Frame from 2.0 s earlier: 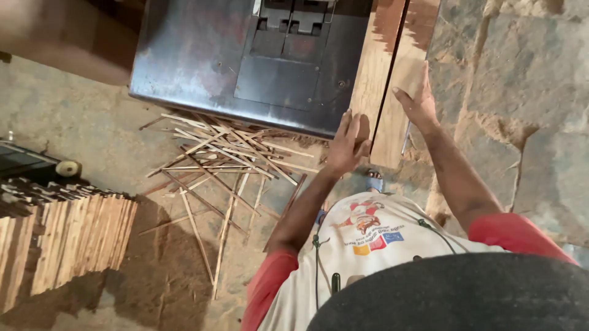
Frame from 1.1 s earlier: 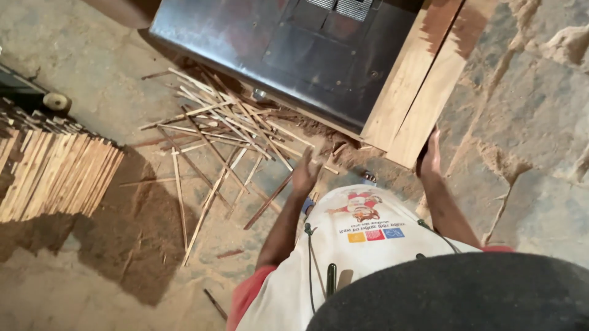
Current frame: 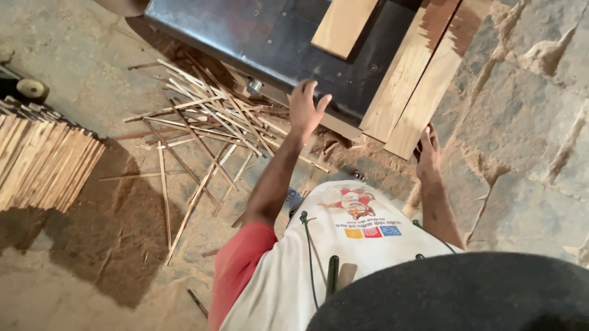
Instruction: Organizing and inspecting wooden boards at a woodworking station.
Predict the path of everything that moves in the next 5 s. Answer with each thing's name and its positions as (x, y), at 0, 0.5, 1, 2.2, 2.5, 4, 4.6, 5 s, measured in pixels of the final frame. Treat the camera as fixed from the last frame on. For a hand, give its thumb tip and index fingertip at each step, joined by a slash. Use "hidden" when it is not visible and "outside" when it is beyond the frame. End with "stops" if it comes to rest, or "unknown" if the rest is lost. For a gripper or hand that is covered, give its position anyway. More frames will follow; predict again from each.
wide pale wooden board: (344, 24) (326, 41) (300, 63) (286, 115) (290, 138) (380, 88) (390, 86) (395, 88)
left hand: (329, 96)/(315, 81) (337, 93)/(306, 60) (304, 129)/(276, 101) (252, 233)/(230, 205) (216, 266)/(210, 237) (313, 158)/(318, 152) (326, 143)/(327, 142) (342, 148)/(335, 138)
right hand: (427, 128)/(426, 120) (425, 136)/(446, 127) (348, 149)/(351, 128) (305, 119)/(296, 121) (296, 140)/(291, 139) (371, 72)/(403, 57) (368, 108)/(398, 91) (375, 108)/(405, 90)

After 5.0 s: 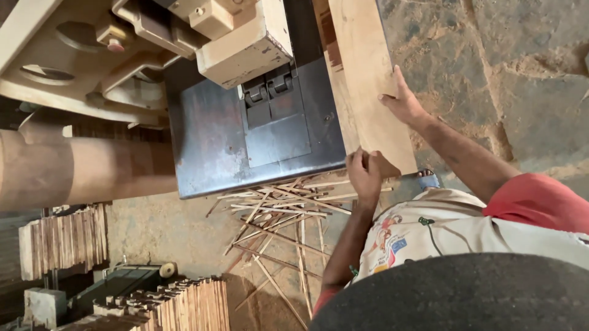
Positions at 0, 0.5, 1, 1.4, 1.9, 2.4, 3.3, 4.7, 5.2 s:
wide pale wooden board: (371, 87) (366, 84) (389, 100) (342, 104) stops
medium-width board with wavy grain: hidden (281, 91) (281, 91) (286, 106) (276, 128) (263, 162) (301, 169) (337, 140) (348, 101)
left hand: (369, 153)/(359, 148) (394, 156)/(366, 135) (324, 135)/(304, 129) (315, 126)/(281, 121) (315, 160)/(283, 153) (313, 204)/(283, 197) (324, 287)/(296, 275) (327, 235)/(329, 220) (346, 172)/(351, 160)
right hand: (381, 98)/(398, 65) (378, 99)/(387, 67) (400, 98)/(408, 68) (406, 106)/(403, 82) (410, 100)/(410, 79) (352, 152)/(350, 128) (318, 166)/(318, 165) (350, 105)/(348, 89) (353, 91)/(367, 55)

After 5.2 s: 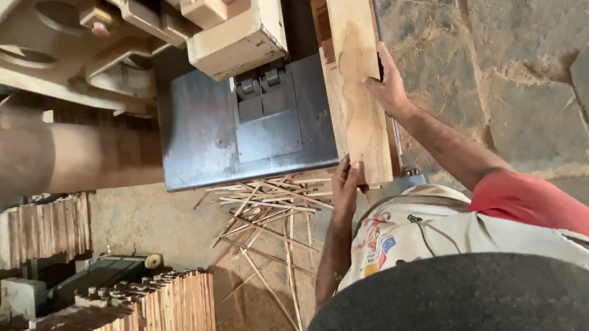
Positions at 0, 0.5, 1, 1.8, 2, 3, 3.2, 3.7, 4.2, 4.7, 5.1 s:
medium-width board with wavy grain: (361, 87) (376, 89) (379, 81) (382, 90) (379, 85) stops
narrow pale wooden board: hidden hidden hidden (284, 86) (284, 86) (272, 147) (266, 175) (265, 206) (274, 223) (272, 210) (281, 176)
left hand: (356, 163)/(361, 151) (395, 180)/(363, 147) (399, 183)/(370, 144) (356, 157)/(341, 142) (315, 142)/(302, 137) (316, 148)/(287, 147) (321, 177)/(293, 173) (336, 235)/(308, 223) (350, 288)/(324, 274) (319, 305)/(301, 305) (326, 288)/(301, 271)
right hand: (363, 81)/(379, 44) (377, 93)/(394, 60) (378, 88)/(396, 58) (386, 100)/(389, 76) (399, 108)/(400, 85) (431, 104)/(451, 73) (440, 93)/(462, 61) (363, 144)/(359, 119) (326, 159)/(320, 166) (344, 159)/(323, 178) (345, 154)/(342, 145)

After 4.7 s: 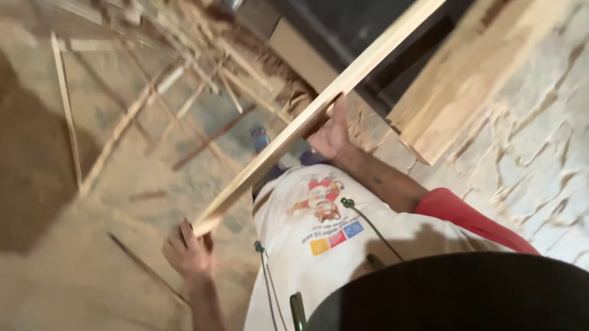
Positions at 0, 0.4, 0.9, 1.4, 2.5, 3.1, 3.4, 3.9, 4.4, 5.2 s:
narrow pale wooden board: (322, 106) (407, 88) (435, 74) (504, 8) (528, 7) (568, 21) stops
left hand: (206, 225)/(183, 217) (248, 217)/(223, 183) (273, 204)/(248, 174) (348, 112)/(325, 80) (361, 65)/(353, 47) (379, 59)/(381, 32) (379, 51)/(382, 22) (371, 43)/(373, 14) (372, 34)/(372, 15) (378, 36)/(379, 25)
right hand: (352, 97)/(307, 95) (363, 95)/(358, 80) (354, 87)/(351, 77) (421, 87)/(478, 70) (415, 98)/(448, 81) (428, 102)/(457, 87) (427, 96)/(454, 87) (435, 98)/(453, 79) (414, 111)/(400, 101) (405, 121)/(399, 111)

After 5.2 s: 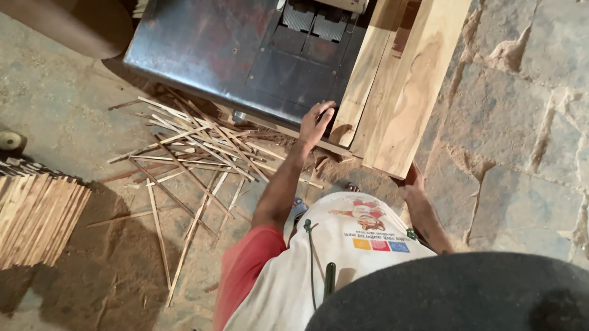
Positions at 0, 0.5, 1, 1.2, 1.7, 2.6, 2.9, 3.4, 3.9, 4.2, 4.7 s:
left hand: (331, 110)/(333, 102) (333, 114)/(335, 108) (337, 112)/(337, 105) (353, 121)/(350, 96) (374, 127)/(366, 99) (309, 116)/(299, 96) (311, 120)/(301, 100) (311, 109)/(301, 89) (310, 111)/(300, 92) (310, 110)/(300, 89) (308, 102)/(300, 83)
right hand: (412, 159)/(405, 153) (412, 156)/(402, 152) (413, 153)/(403, 147) (414, 152)/(405, 143) (418, 146)/(406, 139) (397, 141)/(382, 137) (399, 140)/(384, 137) (402, 132)/(385, 129) stops

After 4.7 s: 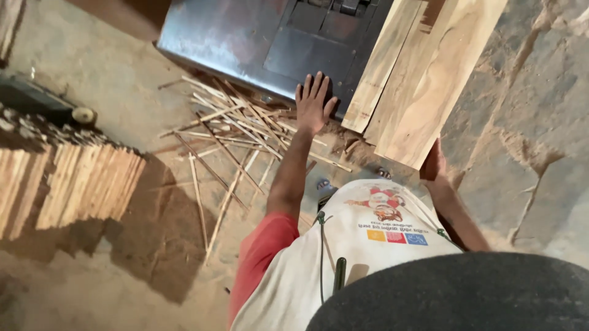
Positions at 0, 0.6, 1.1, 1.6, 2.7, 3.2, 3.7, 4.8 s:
narrow board with dark swirling grain: hidden hidden hidden hidden hidden (312, 13) (312, 13) (301, 48)
left hand: (334, 98)/(326, 76) (329, 101)/(323, 81) (333, 102)/(327, 84) (329, 99)/(324, 81) (324, 123)/(314, 101) (323, 123)/(320, 102) (334, 76)/(323, 64) (324, 111)/(300, 88)
right hand: (437, 135)/(421, 131) (433, 144)/(424, 135) (445, 135)/(437, 121) (436, 125)/(430, 112) (441, 135)/(434, 126) (448, 134)/(439, 125) (443, 144)/(436, 135) (518, 159)/(535, 160)

